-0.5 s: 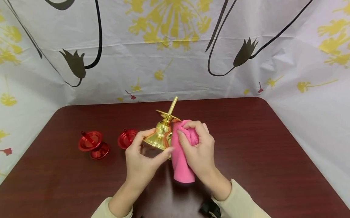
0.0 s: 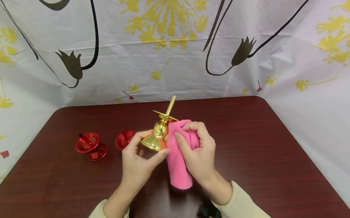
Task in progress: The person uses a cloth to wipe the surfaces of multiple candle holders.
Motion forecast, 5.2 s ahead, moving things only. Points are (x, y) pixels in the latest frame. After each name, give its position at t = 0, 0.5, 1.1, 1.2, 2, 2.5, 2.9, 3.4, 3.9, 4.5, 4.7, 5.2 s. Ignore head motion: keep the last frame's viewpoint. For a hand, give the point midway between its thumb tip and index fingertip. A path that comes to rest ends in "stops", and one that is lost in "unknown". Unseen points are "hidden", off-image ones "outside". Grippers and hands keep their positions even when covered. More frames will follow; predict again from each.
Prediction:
gold candle holder: (161, 128) (165, 131) (158, 126) (158, 125) (162, 128) (174, 137) (174, 138) (170, 135) (174, 135) (194, 135) (200, 133) (215, 124)
pink cloth with black trim: (179, 153) (180, 152) (177, 160) (178, 162) (183, 151) (187, 163) (190, 163) (189, 162) (199, 161) (221, 160) (226, 158) (243, 146)
left hand: (166, 142) (169, 145) (161, 139) (161, 138) (162, 139) (171, 150) (172, 151) (169, 147) (176, 150) (197, 145) (203, 141) (219, 131)
right hand: (182, 132) (183, 131) (172, 141) (169, 144) (183, 131) (187, 132) (188, 132) (188, 133) (196, 135) (218, 136) (223, 132) (240, 122)

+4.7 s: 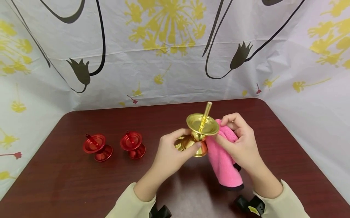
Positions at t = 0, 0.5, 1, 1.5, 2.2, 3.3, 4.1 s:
gold candle holder: (200, 133) (215, 124) (219, 121) (220, 126) (219, 129) (216, 131) (216, 131)
pink cloth with black trim: (224, 155) (240, 144) (253, 139) (267, 138) (268, 144) (270, 150) hidden
left hand: (202, 139) (218, 130) (223, 127) (222, 131) (221, 133) (216, 136) unknown
right hand: (221, 131) (237, 121) (253, 115) (270, 116) (263, 123) (271, 131) unknown

